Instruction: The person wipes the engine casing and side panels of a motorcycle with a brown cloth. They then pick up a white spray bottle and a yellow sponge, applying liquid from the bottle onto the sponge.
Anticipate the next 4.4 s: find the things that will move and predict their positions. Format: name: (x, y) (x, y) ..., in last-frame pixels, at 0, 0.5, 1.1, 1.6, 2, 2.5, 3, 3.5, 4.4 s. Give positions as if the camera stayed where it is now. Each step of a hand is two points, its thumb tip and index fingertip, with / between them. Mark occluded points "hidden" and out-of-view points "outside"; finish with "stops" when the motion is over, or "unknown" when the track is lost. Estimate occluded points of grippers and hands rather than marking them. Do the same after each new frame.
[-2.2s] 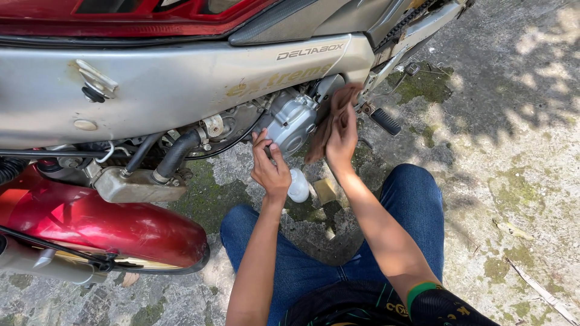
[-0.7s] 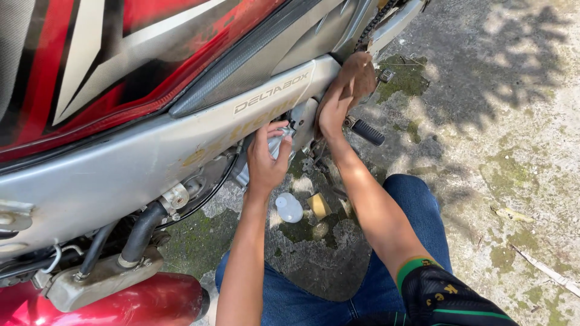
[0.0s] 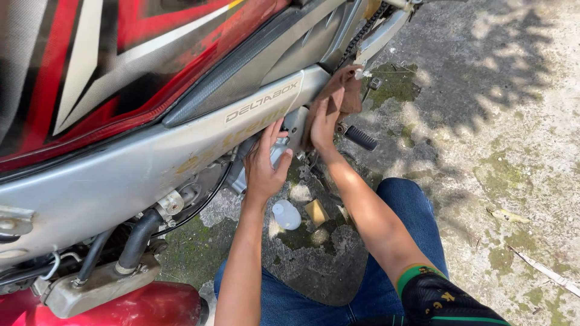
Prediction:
brown cloth: (341, 93) (342, 90) (338, 73) (341, 88) (323, 107) (320, 129) (304, 135) (309, 150) (263, 147)
left hand: (292, 150)/(281, 116) (296, 146)/(280, 110) (298, 144)/(285, 111) (293, 145)/(279, 114) (290, 144)/(276, 113) (290, 145)/(274, 114) (281, 143)/(273, 114) (256, 158)/(259, 133) (250, 170)/(241, 157)
right hand: (323, 97)/(337, 82) (326, 108)/(331, 93) (311, 86)/(320, 57) (310, 104)/(328, 80) (290, 144)/(314, 101) (294, 149)/(298, 130) (304, 137)/(309, 110) (295, 154)/(300, 147) (251, 132)/(250, 131)

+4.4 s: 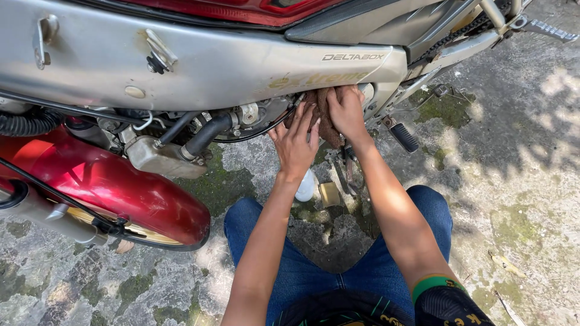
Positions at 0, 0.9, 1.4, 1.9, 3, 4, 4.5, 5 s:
brown cloth: (324, 114) (348, 111) (398, 122) (395, 130) stops
white plastic bottle: (306, 186) (306, 186) (306, 186) (306, 186) (302, 178) (271, 184) (269, 179) (266, 177)
yellow sponge: (329, 194) (329, 194) hidden hidden (325, 181) (332, 176) (331, 181) (324, 185)
left hand: (317, 122)/(314, 108) (345, 147)/(356, 128) (397, 157)/(410, 136) (389, 163)/(402, 144) (300, 177)/(297, 171) (309, 177)/(301, 171) (310, 180)/(304, 172) (306, 184)/(297, 179)
right hand: (330, 91)/(328, 91) (358, 135)/(379, 105) (444, 119)/(466, 104) (413, 136)/(418, 129) (327, 173)/(328, 167) (340, 161)/(333, 165) (341, 167)/(333, 170) (335, 172)/(327, 176)

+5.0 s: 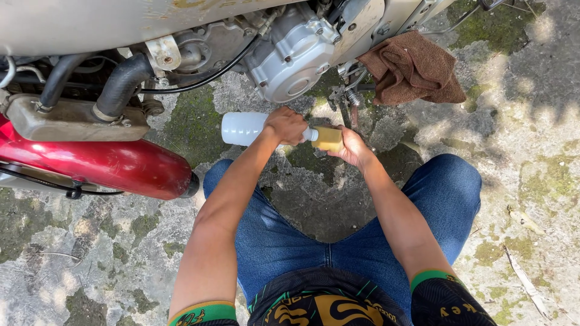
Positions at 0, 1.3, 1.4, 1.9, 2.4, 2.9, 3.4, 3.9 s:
white plastic bottle: (261, 129) (265, 124) (265, 124) (262, 125) (292, 119) (291, 120) (285, 124) (285, 124)
yellow sponge: (327, 139) (328, 136) (329, 138) (330, 134) (334, 128) (329, 128) (321, 130) (313, 130)
left hand: (302, 139)/(293, 133) (306, 123)/(304, 128) (305, 127)/(301, 133) (296, 131)/(294, 125) (287, 119)/(283, 106) (290, 116)/(284, 110) (332, 150)/(303, 121) (315, 141)/(306, 120)
right hand: (335, 125)/(326, 130) (333, 123)/(325, 128) (335, 124)/(326, 130) (338, 123)/(327, 127) (342, 117)/(332, 111) (340, 117)/(323, 119) (335, 128)/(335, 118) (325, 128)/(323, 118)

